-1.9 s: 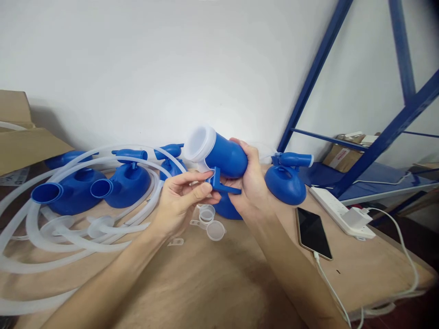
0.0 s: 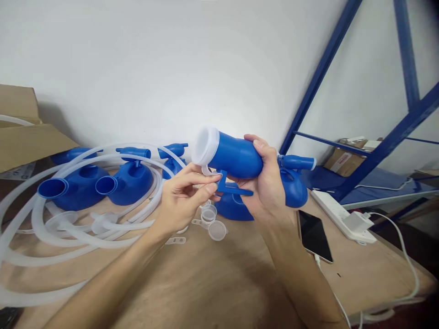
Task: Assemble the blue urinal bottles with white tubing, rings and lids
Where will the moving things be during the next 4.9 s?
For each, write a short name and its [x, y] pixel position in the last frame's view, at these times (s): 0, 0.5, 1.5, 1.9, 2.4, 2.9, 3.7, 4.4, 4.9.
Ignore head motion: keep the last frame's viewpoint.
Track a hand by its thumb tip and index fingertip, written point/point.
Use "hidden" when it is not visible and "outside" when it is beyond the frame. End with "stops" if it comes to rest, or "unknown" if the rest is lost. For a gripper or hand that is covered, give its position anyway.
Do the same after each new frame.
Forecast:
blue urinal receiver cup with white lid: [230, 155] [238, 153] [241, 150] [243, 151] [243, 151] [246, 152] [228, 148] [221, 143] [230, 147]
left hand: [218, 186]/[219, 180] [223, 184]/[225, 177] [217, 185]/[224, 173] [220, 187]/[223, 174] [222, 185]/[224, 173] [222, 185]/[223, 176] [216, 180]/[220, 170] [203, 174]/[212, 171] [216, 183]/[216, 176]
right hand: [258, 138]/[247, 137] [268, 134]/[258, 136] [247, 144]/[259, 133] [248, 147]/[261, 133] [249, 148]/[263, 133] [247, 154]/[260, 135] [244, 139]/[247, 128] [212, 169]/[240, 125] [217, 168]/[246, 135]

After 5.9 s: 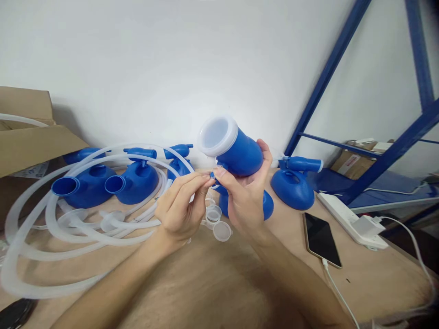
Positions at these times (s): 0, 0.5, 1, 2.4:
left hand: [210, 177]/[214, 178] [212, 177]/[214, 179] [211, 180]/[213, 181] [211, 175]/[195, 133]
right hand: [215, 167]/[257, 138] [216, 165]/[262, 138] [217, 168]/[259, 142] [219, 168]/[241, 134]

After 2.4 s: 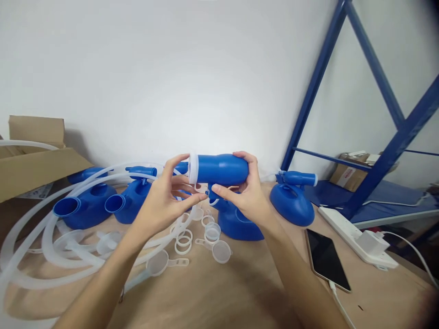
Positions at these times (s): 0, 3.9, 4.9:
blue urinal receiver cup with white lid: [219, 169] [256, 188] [256, 188]
blue urinal bottle: [239, 222] [249, 212] [250, 211]
white flexible tube with cap: [96, 233] [96, 233] [139, 231]
left hand: [206, 194]/[191, 156] [126, 202]/[113, 206] unknown
right hand: [213, 187]/[233, 155] [255, 198]/[251, 189] unknown

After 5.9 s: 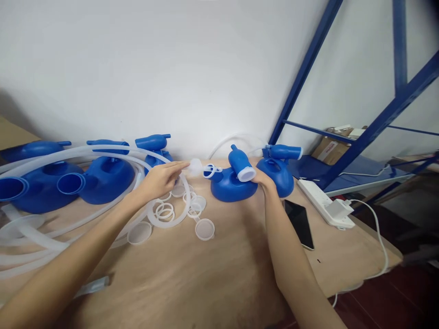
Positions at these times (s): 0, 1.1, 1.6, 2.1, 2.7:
white flexible tube with cap: [158, 206] [175, 219] [163, 229] [160, 225] [159, 225]
left hand: [178, 173]/[190, 165] [215, 175]/[204, 166] [219, 175]/[212, 162] [220, 171]/[216, 173] [219, 174]/[219, 175]

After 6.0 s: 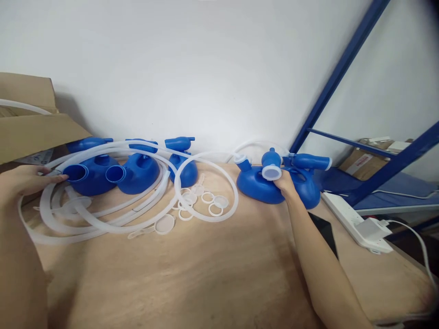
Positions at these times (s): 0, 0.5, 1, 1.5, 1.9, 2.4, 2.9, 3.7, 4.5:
blue urinal receiver cup with white lid: hidden hidden [266, 166] [273, 166] [278, 169] [280, 173] [279, 174] [254, 182] [246, 186]
blue urinal bottle: hidden hidden [258, 187] [257, 188] [261, 191] [260, 191] [256, 189] [251, 199] [251, 199]
white flexible tube with cap: hidden hidden [190, 172] [197, 190] [199, 188] [198, 188] [218, 243] [231, 252] [231, 252]

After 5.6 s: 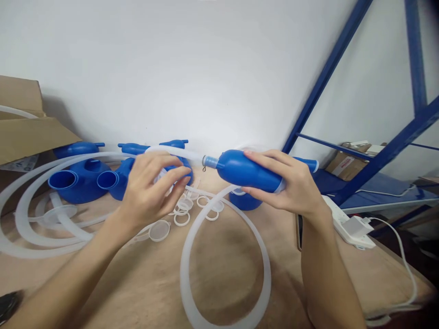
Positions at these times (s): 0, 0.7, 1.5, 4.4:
blue urinal receiver cup with white lid: [247, 171] [241, 171] [248, 168] [264, 160]
white flexible tube with cap: [225, 247] [233, 247] [232, 249] [284, 252]
left hand: [189, 178]/[193, 170] [200, 173]/[197, 190] [197, 174]/[193, 168] [182, 211]/[187, 199]
right hand: [243, 186]/[239, 153] [238, 186]/[231, 157] [244, 183]/[244, 155] [288, 220]/[271, 202]

